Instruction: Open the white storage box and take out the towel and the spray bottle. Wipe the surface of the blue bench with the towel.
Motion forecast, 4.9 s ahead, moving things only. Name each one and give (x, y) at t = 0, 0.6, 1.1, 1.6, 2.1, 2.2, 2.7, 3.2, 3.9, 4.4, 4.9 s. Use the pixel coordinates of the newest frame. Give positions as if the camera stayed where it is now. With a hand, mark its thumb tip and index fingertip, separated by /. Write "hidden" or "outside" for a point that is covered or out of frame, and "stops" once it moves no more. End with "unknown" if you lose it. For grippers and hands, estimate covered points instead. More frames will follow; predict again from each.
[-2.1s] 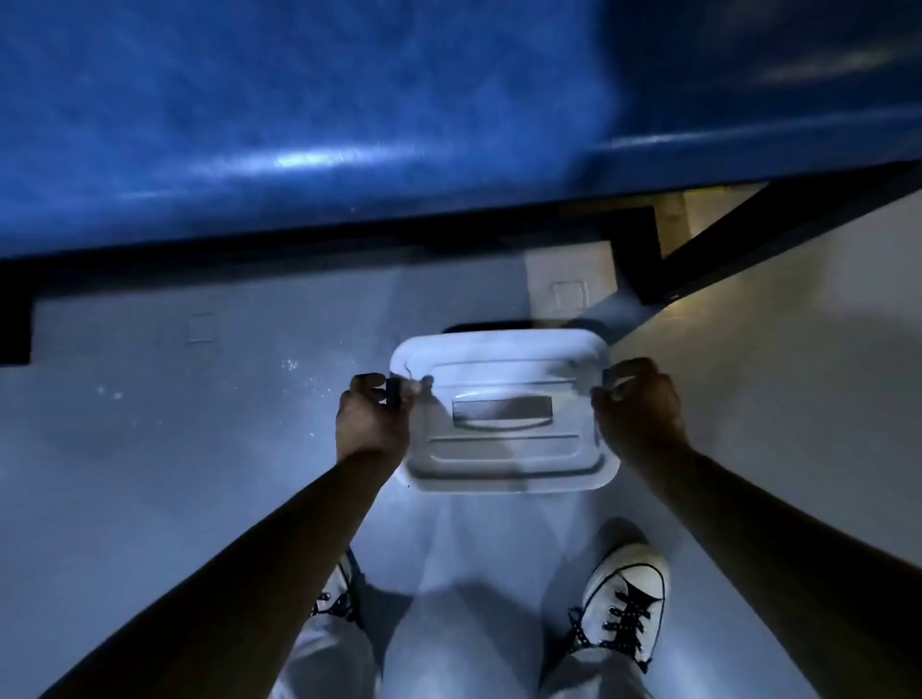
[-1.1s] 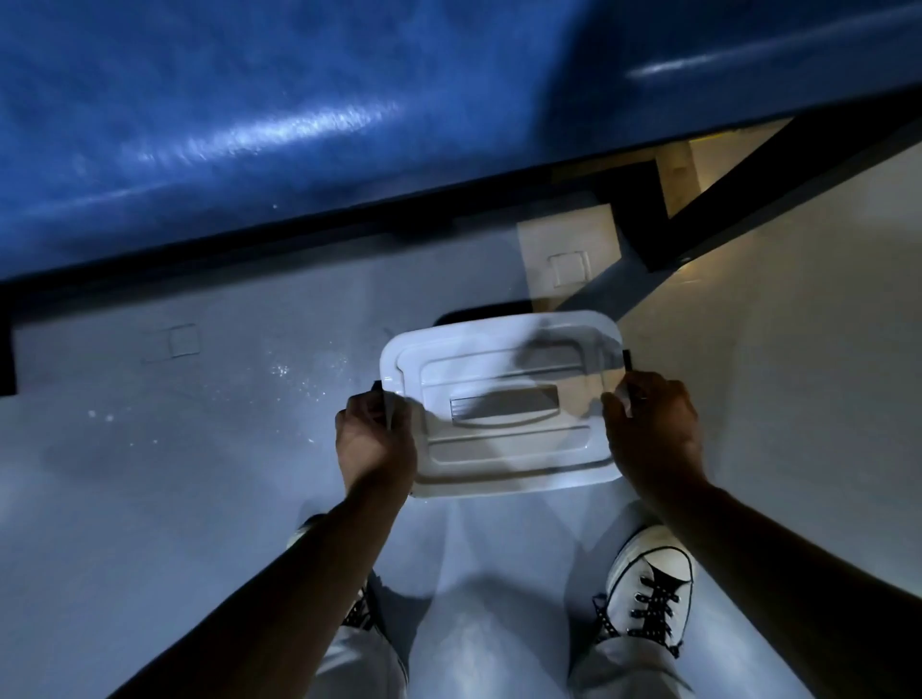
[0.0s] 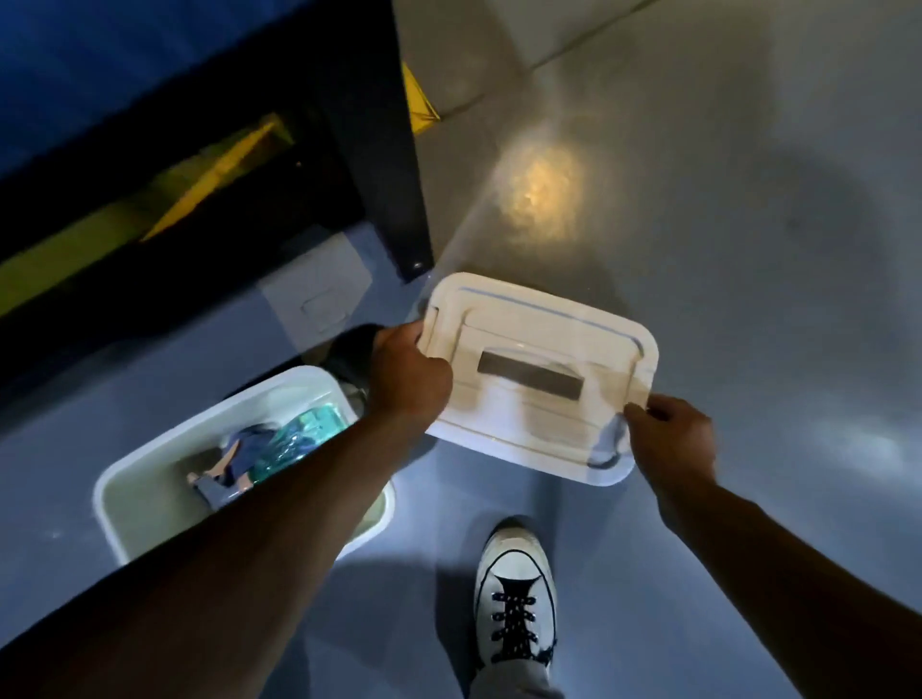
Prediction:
white box lid with grey handle: (533, 378) (532, 385) (532, 385) (532, 385) (532, 385) (532, 385) (532, 385) (532, 385) (536, 392) (517, 386) (215, 524)
blue towel: (248, 450) (248, 450) (248, 450) (258, 479) (245, 472) (235, 491) (381, 596) (401, 585) (404, 559) stops
green spray bottle: (292, 444) (292, 444) (253, 479) (283, 467) (302, 488) (302, 508) (448, 589) (475, 549) stops
left hand: (429, 360)/(439, 333) (423, 414)/(438, 391) (254, 530)/(257, 521) (285, 491)/(268, 478) (217, 524)/(218, 514) (210, 561)/(201, 542) (340, 693)/(346, 694) (382, 644)/(388, 619) (471, 380)/(443, 348) (369, 425)/(366, 395) (72, 611)/(82, 624)
right hand: (634, 407)/(632, 401) (545, 430)/(548, 402) (275, 495)/(268, 455) (305, 501)/(292, 446) (278, 537)/(299, 480) (273, 566)/(289, 508) (417, 650)/(433, 567) (510, 606)/(513, 549) (602, 422)/(597, 435) (644, 418)/(649, 382) (341, 475)/(365, 494)

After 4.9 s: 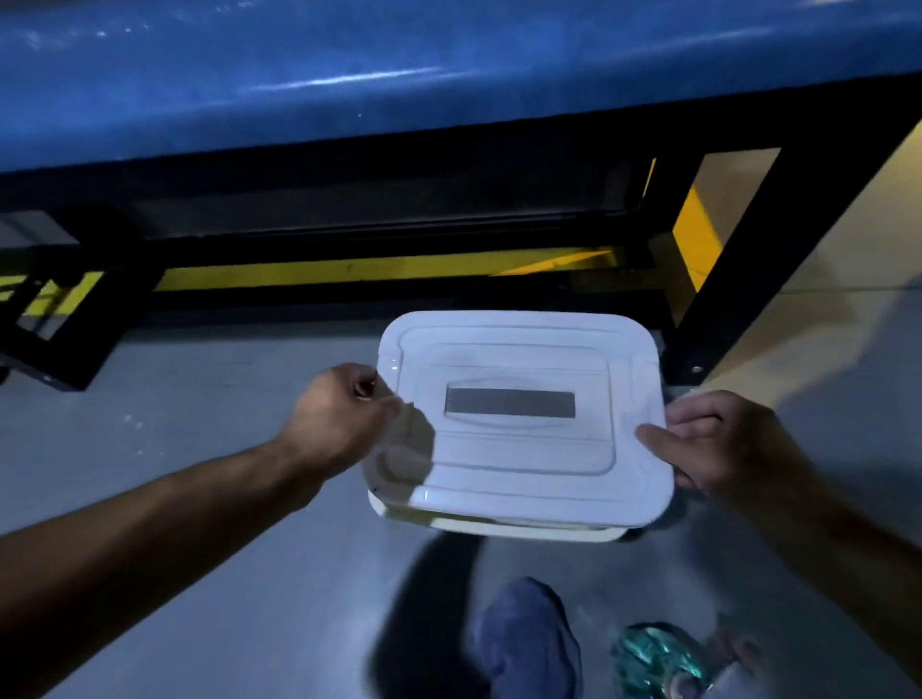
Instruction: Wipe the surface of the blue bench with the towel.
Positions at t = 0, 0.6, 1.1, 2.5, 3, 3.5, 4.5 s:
white box lid with grey handle: (513, 412) (500, 442) stops
blue towel: (527, 641) (527, 641) (527, 641) outside outside outside outside
left hand: (396, 403)/(390, 418) (377, 439)/(385, 449) (380, 468)/(381, 455) outside outside outside outside
right hand: (636, 435)/(665, 453) (606, 457)/(632, 484) (487, 579)/(486, 551) outside outside outside outside

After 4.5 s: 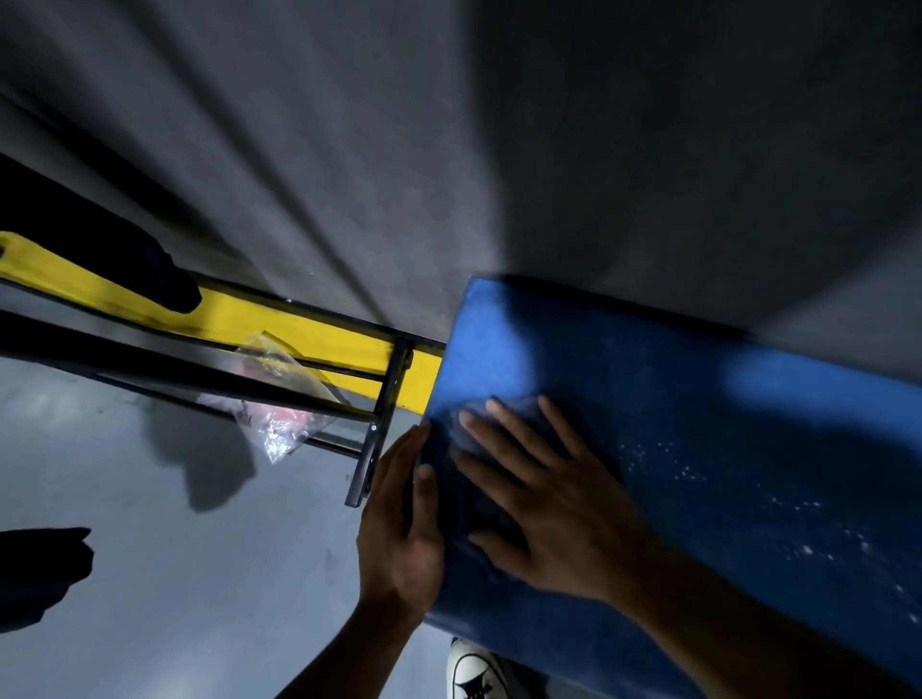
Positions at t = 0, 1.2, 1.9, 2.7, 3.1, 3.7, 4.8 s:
blue towel: (504, 476) (684, 574) (669, 431) (798, 608) (850, 657) (904, 420) outside
left hand: (421, 467)/(425, 425) (499, 473)/(490, 418) (550, 489)/(549, 433) (559, 491)/(555, 436) (744, 553)/(757, 499) (744, 557)/(749, 496) outside
right hand: (479, 530)/(466, 452) (645, 649)/(601, 575) (637, 483)/(602, 431) (715, 629)/(716, 550) outside/(788, 671) (835, 454)/(820, 391) outside

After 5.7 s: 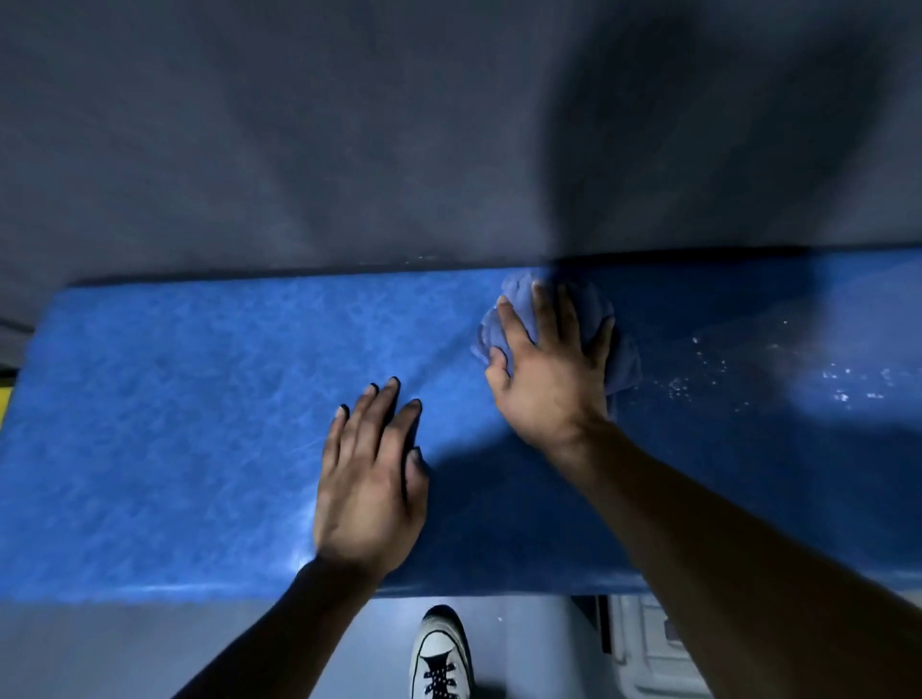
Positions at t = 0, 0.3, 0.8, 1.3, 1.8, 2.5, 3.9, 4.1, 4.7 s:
blue towel: (555, 331) (624, 453) (648, 427) (643, 298) (759, 455) (761, 355) outside (839, 353) (836, 294)
left hand: (406, 453)/(408, 407) (424, 452)/(419, 405) (551, 440)/(546, 400) (550, 440)/(543, 397) (578, 441)/(556, 400) (705, 451)/(668, 406) (846, 461)/(796, 406) (841, 464)/(791, 410) (838, 466)/(791, 409)
right hand: (502, 360)/(510, 313) (566, 491)/(561, 428) (653, 483)/(603, 433) (624, 339)/(611, 289) (733, 508)/(708, 438) (768, 403)/(721, 347) outside/(904, 439) (864, 403)/(808, 351) (834, 311)/(820, 280)

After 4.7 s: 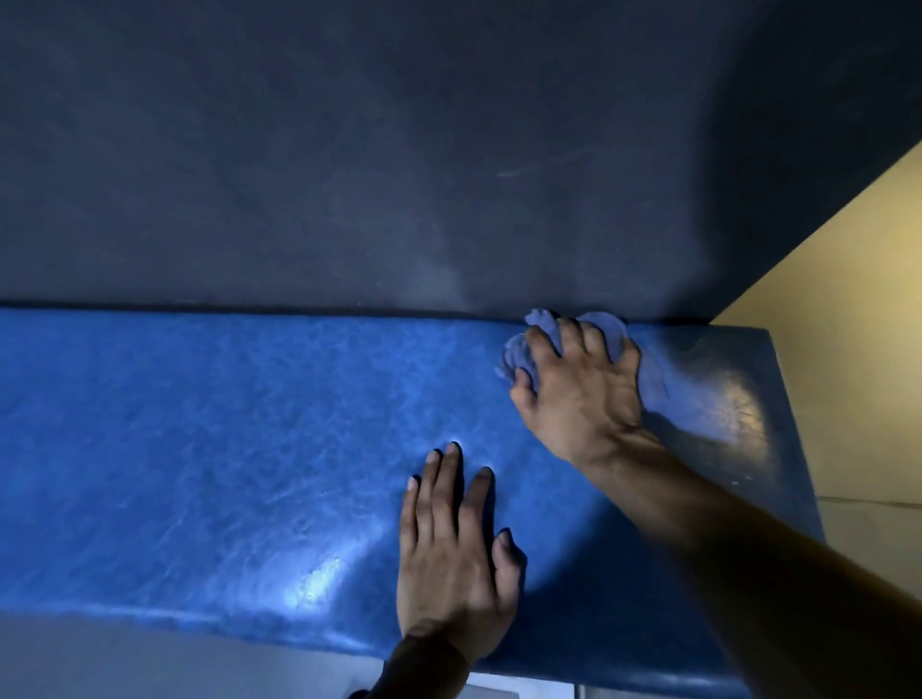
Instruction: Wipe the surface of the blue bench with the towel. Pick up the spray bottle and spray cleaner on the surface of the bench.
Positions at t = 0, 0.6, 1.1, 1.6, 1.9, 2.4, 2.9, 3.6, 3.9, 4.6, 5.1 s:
blue towel: (573, 360) (681, 594) (706, 457) (744, 401) (801, 583) outside outside (457, 670) stops
left hand: (498, 537)/(477, 473) (501, 532)/(480, 471) (519, 533)/(477, 472) (516, 535)/(475, 474) (521, 536)/(481, 475) outside outside outside outside unknown
right hand: (525, 379)/(540, 346) (642, 666)/(627, 574) (695, 519)/(654, 453) (715, 438)/(737, 387) (792, 624)/(827, 565) outside outside outside outside unknown

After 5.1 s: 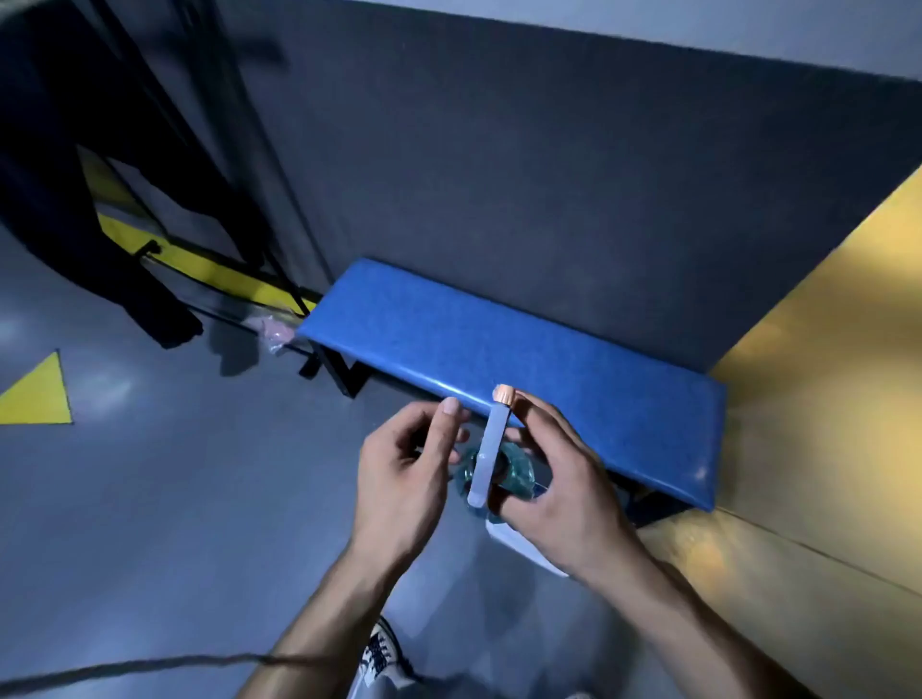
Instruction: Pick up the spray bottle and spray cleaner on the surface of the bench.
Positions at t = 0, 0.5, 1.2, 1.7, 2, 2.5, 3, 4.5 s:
green spray bottle: (496, 470) (348, 407) (319, 356) (315, 381) (332, 397) (354, 400) (386, 423) (507, 501)
left hand: (451, 396)/(471, 425) (303, 355)/(340, 363) (276, 305)/(291, 310) (275, 324)/(298, 333) (301, 354)/(319, 371) (317, 349)/(323, 350) (363, 367)/(376, 378) (511, 449)/(512, 457)
right hand: (476, 488)/(488, 399) (256, 346)/(279, 299) (277, 263)/(279, 269) (288, 290)/(289, 299) (297, 297)/(295, 303) (340, 307)/(343, 314) (382, 328)/(379, 340) (534, 407)/(529, 424)

